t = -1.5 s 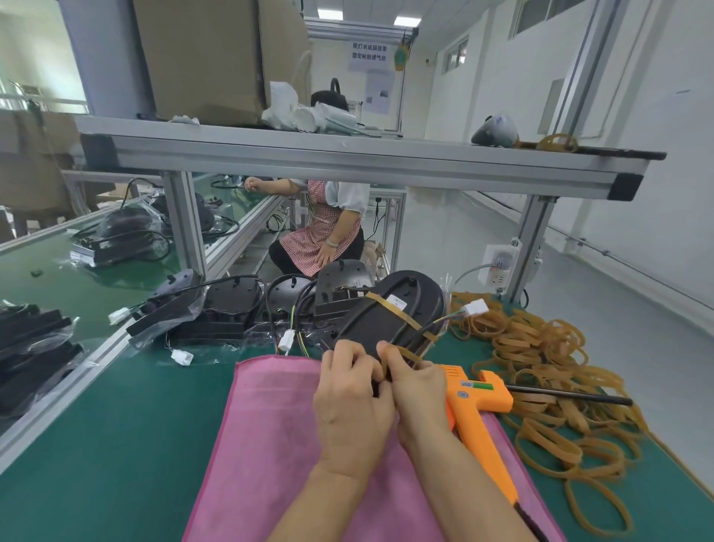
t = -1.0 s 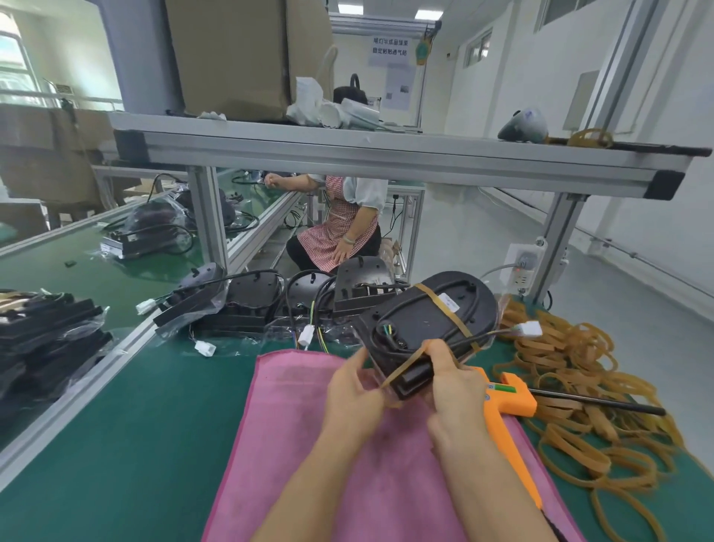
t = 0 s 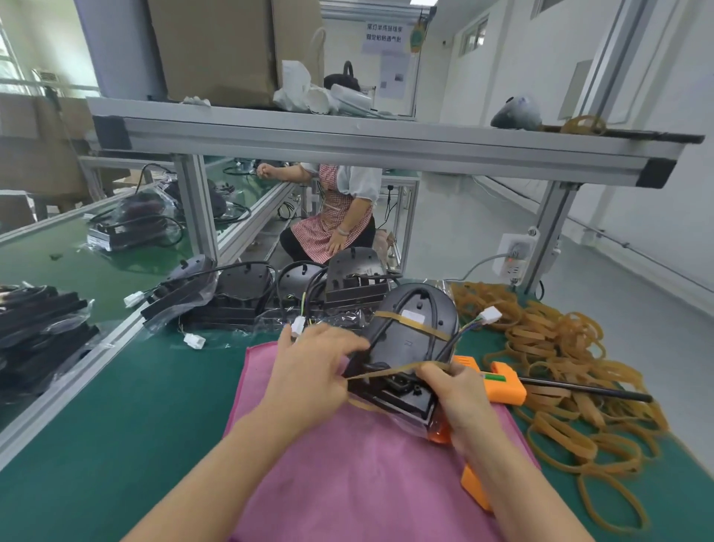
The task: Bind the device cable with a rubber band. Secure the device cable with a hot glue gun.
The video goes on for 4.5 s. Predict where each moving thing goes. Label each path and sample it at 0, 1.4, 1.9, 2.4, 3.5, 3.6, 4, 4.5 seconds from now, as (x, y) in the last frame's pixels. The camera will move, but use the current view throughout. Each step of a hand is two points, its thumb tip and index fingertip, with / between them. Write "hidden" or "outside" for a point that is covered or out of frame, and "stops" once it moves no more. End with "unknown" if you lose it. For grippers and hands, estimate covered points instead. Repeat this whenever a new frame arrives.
black device with cable: (404, 349) (402, 327) (381, 357) (373, 352) (367, 365) (367, 364) (353, 380) (321, 378)
tan rubber band: (385, 372) (394, 347) (373, 355) (365, 353) (377, 370) (378, 367) (363, 379) (333, 369)
orange hot glue gun: (491, 387) (491, 387) (491, 387) (491, 387) (491, 387) (491, 387) (503, 392) (522, 390)
left hand: (335, 370)/(369, 346) (342, 371)/(356, 344) (319, 363)/(333, 350) (319, 391)/(326, 366) (358, 369)/(361, 360) (358, 369)/(359, 361) (344, 383)/(347, 378) (313, 378)/(319, 374)
right hand: (412, 372)/(413, 370) (415, 344)/(418, 349) (403, 361)/(399, 369) (391, 355)/(379, 363) (406, 351)/(404, 379) (428, 357)/(423, 373) (453, 395)/(475, 410) (478, 427)/(477, 419)

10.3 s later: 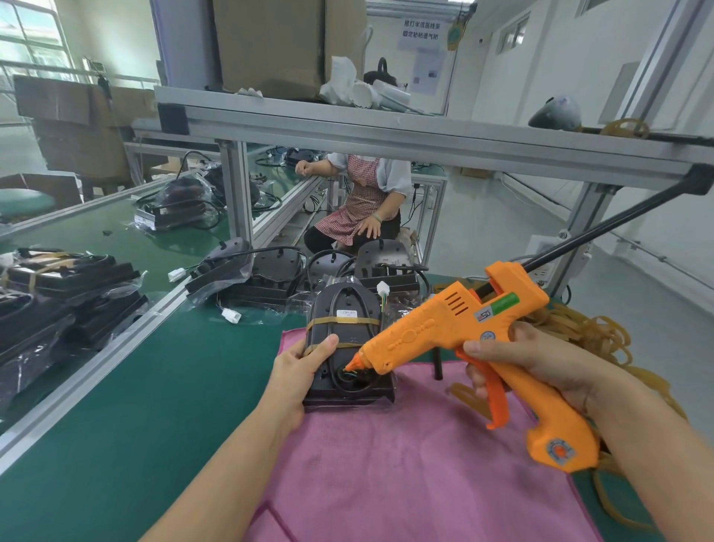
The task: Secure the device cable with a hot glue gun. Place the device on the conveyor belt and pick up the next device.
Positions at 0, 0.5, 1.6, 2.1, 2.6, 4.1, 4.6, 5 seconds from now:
black device with cable: (346, 343) (345, 342) (336, 335) (340, 321) (354, 326) (269, 301) outside outside
tan rubber band: (349, 345) (351, 345) (346, 333) (348, 321) (362, 324) (278, 301) outside (1, 240)
orange hot glue gun: (473, 321) (477, 318) (512, 319) (513, 354) (537, 364) (512, 362) stops
left hand: (338, 338)/(340, 338) (338, 338)/(340, 339) (323, 336)/(327, 334) (319, 327)/(329, 323) (332, 330)/(343, 327) (262, 303)/(246, 302) outside outside
right hand: (459, 345)/(450, 347) (465, 351)/(455, 344) (503, 336)/(487, 349) (503, 358)/(490, 381) (524, 367)/(529, 396) (288, 310)/(312, 278) (53, 238)/(81, 241) (56, 234)/(76, 231)

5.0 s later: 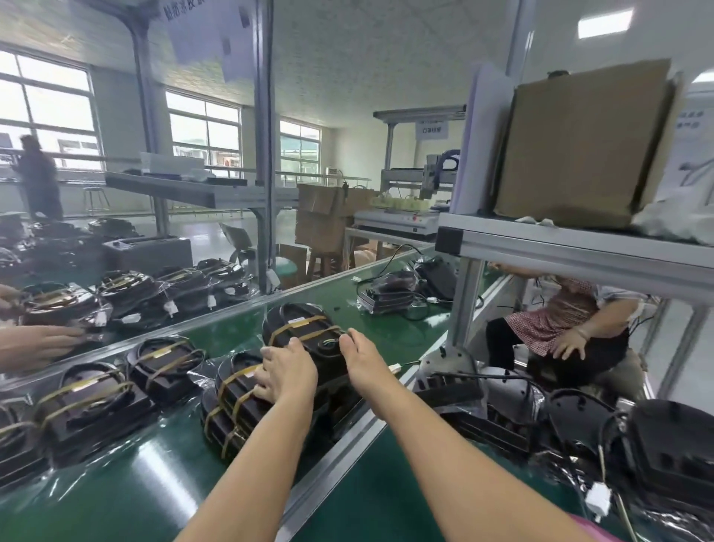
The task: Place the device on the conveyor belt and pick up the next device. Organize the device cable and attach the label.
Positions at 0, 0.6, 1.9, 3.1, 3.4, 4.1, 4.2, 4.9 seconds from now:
black device with cable: (448, 382) (448, 380) (598, 465) outside outside outside outside outside
left hand: (285, 341)/(267, 354) (415, 351)/(418, 355) (593, 530)/(599, 485) outside outside outside outside outside/(685, 506)
right hand: (342, 332)/(348, 326) (490, 379)/(494, 374) (688, 482)/(675, 460) outside outside outside outside outside

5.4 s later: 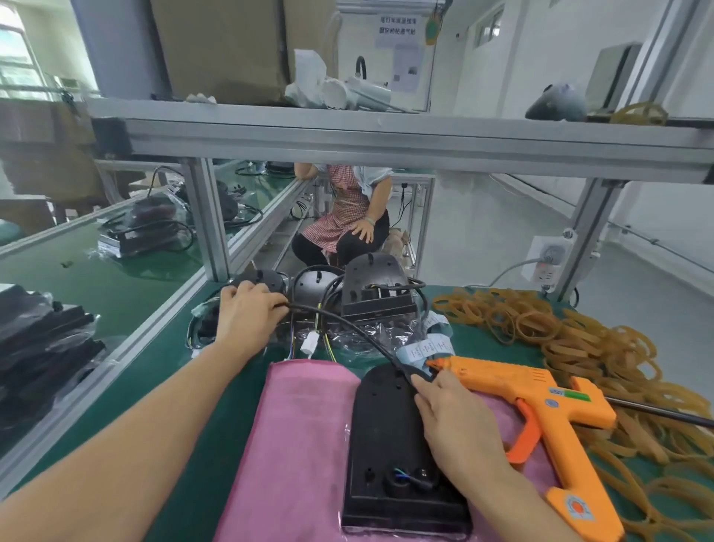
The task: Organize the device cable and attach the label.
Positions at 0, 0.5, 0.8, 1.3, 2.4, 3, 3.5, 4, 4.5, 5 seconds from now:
black device with cable: (402, 447) (397, 443) (405, 427) (401, 444) (407, 454) (397, 453) (396, 449) stops
left hand: (285, 299)/(284, 296) (302, 367)/(298, 340) (323, 367)/(320, 361) (338, 405)/(358, 386) (356, 416)/(363, 396) outside/(366, 390) outside/(368, 385) outside/(387, 398) (394, 392)/(388, 365) (368, 373)/(384, 362)
right hand: (414, 382)/(406, 362) (412, 383)/(414, 359) (347, 473)/(319, 407) (490, 415)/(463, 426) (397, 446)/(381, 401) (391, 489)/(393, 493) (365, 471)/(378, 484) (408, 494)/(391, 476) (408, 534)/(390, 513) (416, 486)/(416, 457)

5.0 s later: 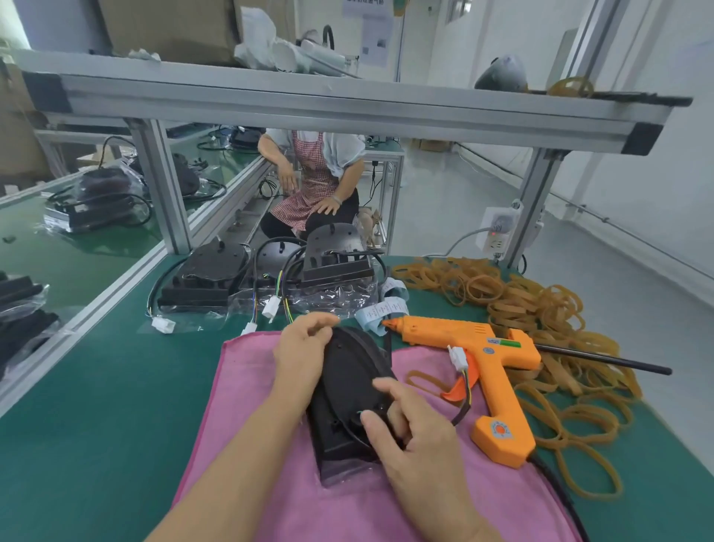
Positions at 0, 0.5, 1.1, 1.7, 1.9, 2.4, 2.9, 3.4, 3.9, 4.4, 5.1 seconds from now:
black device with cable: (351, 393) (352, 399) (353, 395) (358, 393) (358, 392) (357, 390) (353, 413) (350, 404) (349, 386) stops
pale blue label backing strip: (382, 310) (382, 310) (382, 310) (382, 310) (382, 310) (382, 310) (382, 310) (379, 309) (380, 311) (391, 303) (395, 279)
small white printed label: hidden hidden hidden hidden hidden hidden hidden hidden (386, 309) (398, 303) (402, 292)
left hand: (326, 331)/(341, 320) (322, 342)/(337, 324) (348, 452)/(361, 427) (352, 442)/(376, 437) (363, 432)/(388, 419) (357, 443)/(389, 440) (383, 375)/(394, 347) (389, 381)/(406, 354) (373, 294)/(380, 273) (390, 306)/(395, 285) (401, 309)/(409, 292)
right hand: (362, 417)/(361, 394) (363, 421)/(367, 391) (400, 461)/(400, 460) (429, 411)/(423, 409) (409, 377)/(393, 369) (377, 384)/(369, 355) (372, 391)/(378, 398) (397, 304)/(388, 295) (394, 299)/(386, 298) (409, 290)/(411, 300) (406, 303)/(403, 288)

